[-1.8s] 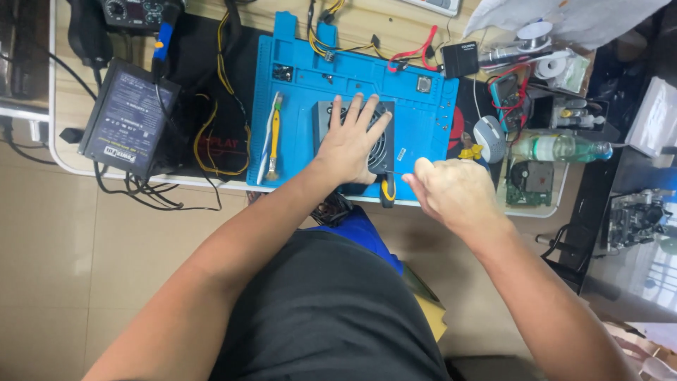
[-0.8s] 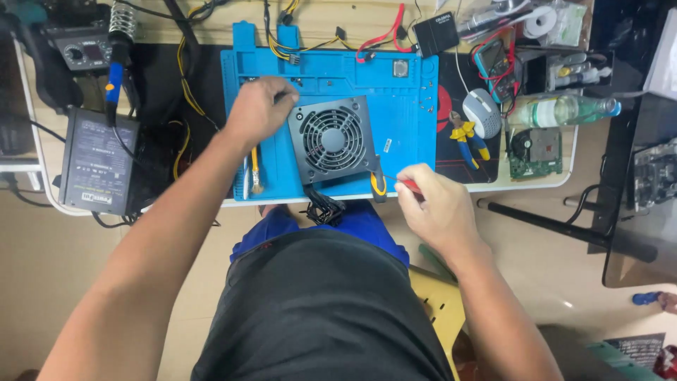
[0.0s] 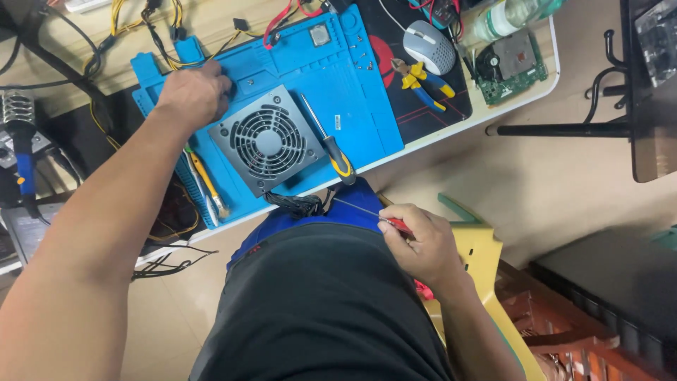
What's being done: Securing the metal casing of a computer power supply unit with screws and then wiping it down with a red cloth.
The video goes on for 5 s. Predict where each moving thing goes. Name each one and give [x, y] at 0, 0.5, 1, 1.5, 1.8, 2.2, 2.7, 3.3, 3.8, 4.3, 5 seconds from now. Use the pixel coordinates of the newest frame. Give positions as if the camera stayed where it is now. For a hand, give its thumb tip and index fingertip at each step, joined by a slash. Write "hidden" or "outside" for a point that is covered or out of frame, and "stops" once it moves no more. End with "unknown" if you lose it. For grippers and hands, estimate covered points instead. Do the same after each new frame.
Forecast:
red-handled screwdriver: [383, 219] [373, 203] [306, 196] [284, 192] [282, 185] [275, 150] [237, 114] [230, 111] [207, 128] hidden hidden
small screw: hidden hidden [249, 176] [236, 186] [239, 183] [215, 175] hidden hidden hidden hidden hidden
left hand: [220, 97]/[221, 95] [178, 96]/[179, 100] [238, 181]/[246, 177] [225, 185]/[234, 185] [227, 181]/[239, 182] [189, 167]/[223, 157] [233, 148]/[198, 121] [237, 143]/[220, 117] stops
right hand: [383, 226]/[383, 215] [380, 211]/[371, 202] [315, 202]/[309, 192] [291, 196]/[286, 188] [287, 189]/[282, 180] [281, 147]/[280, 140] [234, 115]/[233, 111] [224, 114]/[224, 111] [208, 120]/[218, 119] [206, 117]/[229, 88] [212, 118]/[213, 86]

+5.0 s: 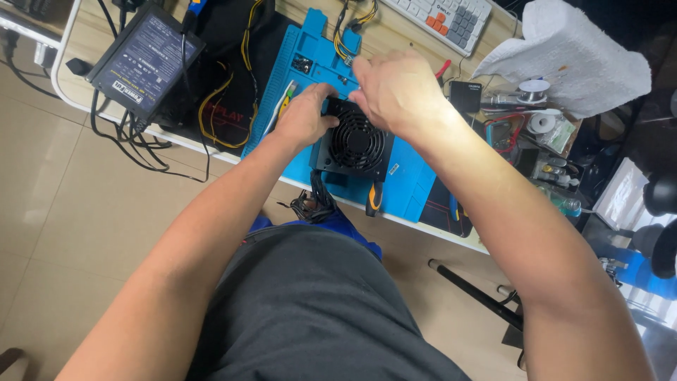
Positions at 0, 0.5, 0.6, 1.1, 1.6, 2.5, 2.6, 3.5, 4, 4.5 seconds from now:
red-handled screwdriver: hidden hidden hidden [354, 93] [353, 95] [355, 94] [353, 95] [423, 223] [418, 252] [414, 236]
left hand: [337, 121]/[336, 96] [335, 120]/[336, 96] [336, 120]/[335, 96] [335, 119]/[335, 94] [338, 120]/[337, 96] [338, 118]/[329, 95] [338, 119]/[329, 96] [319, 89]/[319, 85] [328, 56]/[323, 63] [311, 84]/[319, 80]
right hand: [352, 94]/[374, 78] [353, 84]/[384, 89] [352, 90]/[384, 87] [354, 82]/[386, 82] [352, 85]/[384, 81] [358, 82]/[378, 79] [355, 81]/[377, 75] [429, 226]/[423, 223] [425, 258]/[419, 252] [420, 239]/[416, 232]

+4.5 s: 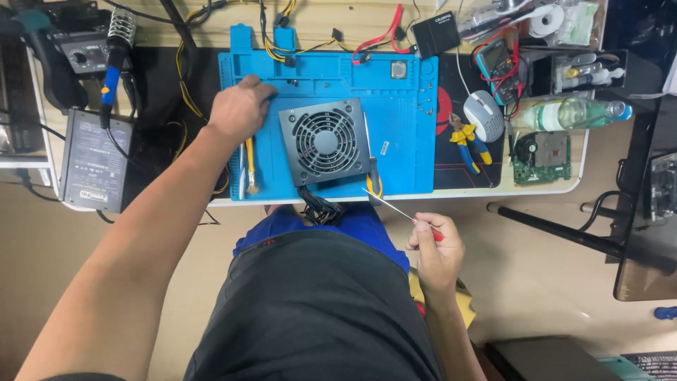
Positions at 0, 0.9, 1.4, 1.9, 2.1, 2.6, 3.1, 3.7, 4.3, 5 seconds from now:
red-handled screwdriver: [415, 220] [413, 217] [413, 218] [412, 219] [415, 222] [419, 222] [416, 220] [382, 191] [366, 204] [354, 212]
small screw: hidden hidden hidden hidden hidden hidden hidden [288, 145] [299, 185] [304, 224]
left hand: [264, 102]/[272, 93] [269, 106]/[282, 88] [265, 106]/[288, 82] [284, 85]/[273, 94] [288, 84]/[276, 92] [281, 84]/[281, 87] [264, 79]/[264, 78] [285, 145]/[286, 138] [295, 183]/[302, 183] [302, 226]/[303, 221]
right hand: [422, 221]/[416, 215] [422, 220]/[415, 212] [420, 221]/[415, 216] [421, 221]/[415, 216] [424, 224]/[419, 219] [428, 226]/[423, 221] [423, 222]/[418, 217] [394, 194]/[392, 186] [379, 209]/[376, 199] [366, 209]/[375, 194]

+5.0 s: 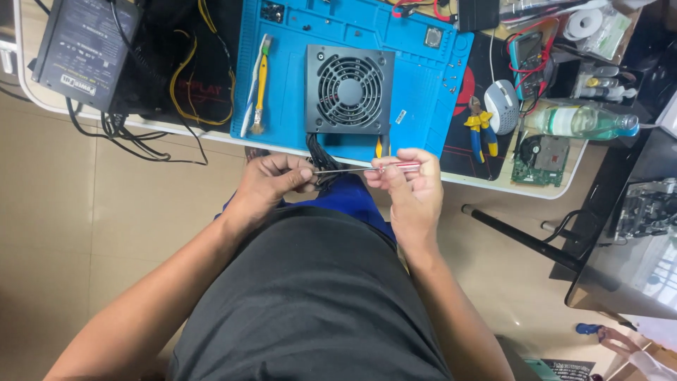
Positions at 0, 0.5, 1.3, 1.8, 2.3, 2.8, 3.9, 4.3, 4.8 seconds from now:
red-handled screwdriver: [376, 167] [369, 152] [338, 141] [322, 136] [332, 134] [332, 132] hidden hidden hidden
left hand: [314, 173]/[315, 169] [314, 141]/[307, 111] [310, 134]/[310, 111] [313, 135]/[314, 125] stops
right hand: [391, 165]/[400, 153] [374, 154]/[389, 139] [331, 147]/[331, 139] [327, 140]/[354, 138] [341, 131]/[368, 129] [333, 130]/[368, 123] [317, 125]/[350, 124] [323, 128]/[329, 119] [323, 115]/[343, 125]

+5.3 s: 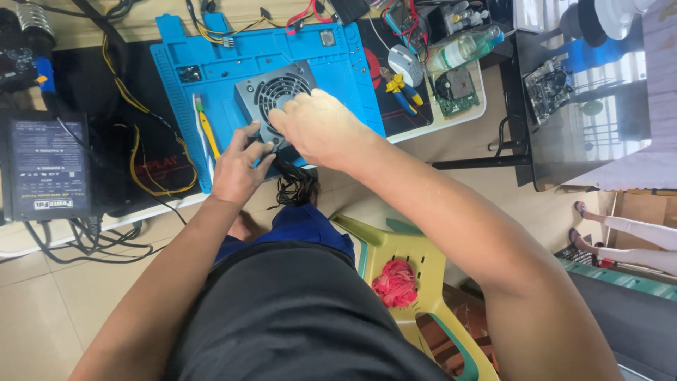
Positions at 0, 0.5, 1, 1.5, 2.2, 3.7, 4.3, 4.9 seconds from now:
red-handled screwdriver: hidden hidden [320, 124] [375, 119] [361, 124] stops
red cloth: [395, 284] [395, 284] [395, 284] [395, 284] [400, 277] [292, 189] [305, 197] [324, 214]
black power supply cable bundle: [295, 183] [295, 183] [295, 183] [295, 183] [294, 187] [297, 223] [290, 229] [295, 208]
left hand: [274, 155]/[270, 149] [275, 156]/[271, 149] [273, 153]/[271, 147] [296, 210]/[284, 189] [298, 190]/[296, 200] [297, 213]/[301, 212] [278, 168]/[273, 172] [278, 168]/[283, 163]
right hand: [288, 138]/[286, 124] [286, 137]/[279, 121] [311, 122]/[302, 122] [377, 126]/[382, 107] [411, 272]/[410, 266] [275, 189]/[274, 175] [292, 187]/[292, 185] [308, 211]/[302, 211]

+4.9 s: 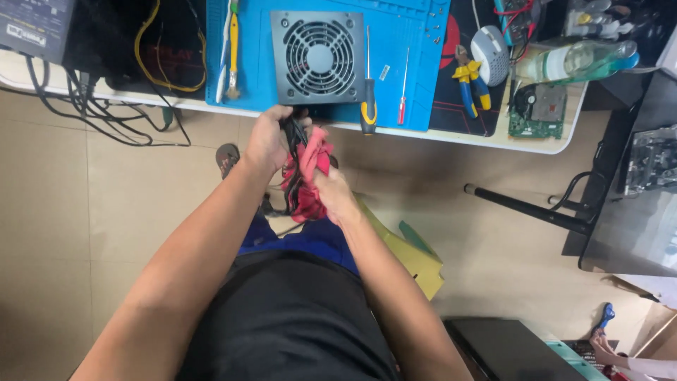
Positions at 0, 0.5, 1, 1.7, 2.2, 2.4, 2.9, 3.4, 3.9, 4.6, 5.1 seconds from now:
red cloth: [310, 175] [303, 196] [341, 170] [251, 134] [263, 131] [262, 138] [266, 140] [293, 147] [317, 177] [307, 186] [288, 178]
black power supply cable bundle: [292, 159] [291, 159] [285, 162] [274, 172] [280, 172] [280, 175] [275, 177] [279, 178] [293, 176] [290, 192] [284, 198]
left hand: [291, 109]/[301, 107] [284, 103]/[289, 109] [282, 132]/[286, 124] [275, 136]/[278, 132] [284, 155]/[282, 140] [276, 140]/[279, 140] [278, 134]/[277, 135] [289, 139]/[285, 146] [315, 155]/[304, 145] [317, 155]/[309, 157] [306, 166]/[309, 172]
right hand: [300, 167]/[296, 165] [304, 193]/[300, 193] [374, 160]/[372, 154] [294, 138]/[293, 117] [275, 121]/[284, 131] [273, 115]/[274, 134] [286, 135]/[283, 139] [283, 152]/[290, 150] [343, 146]/[323, 158] [310, 195]/[318, 184] [316, 176]/[307, 184]

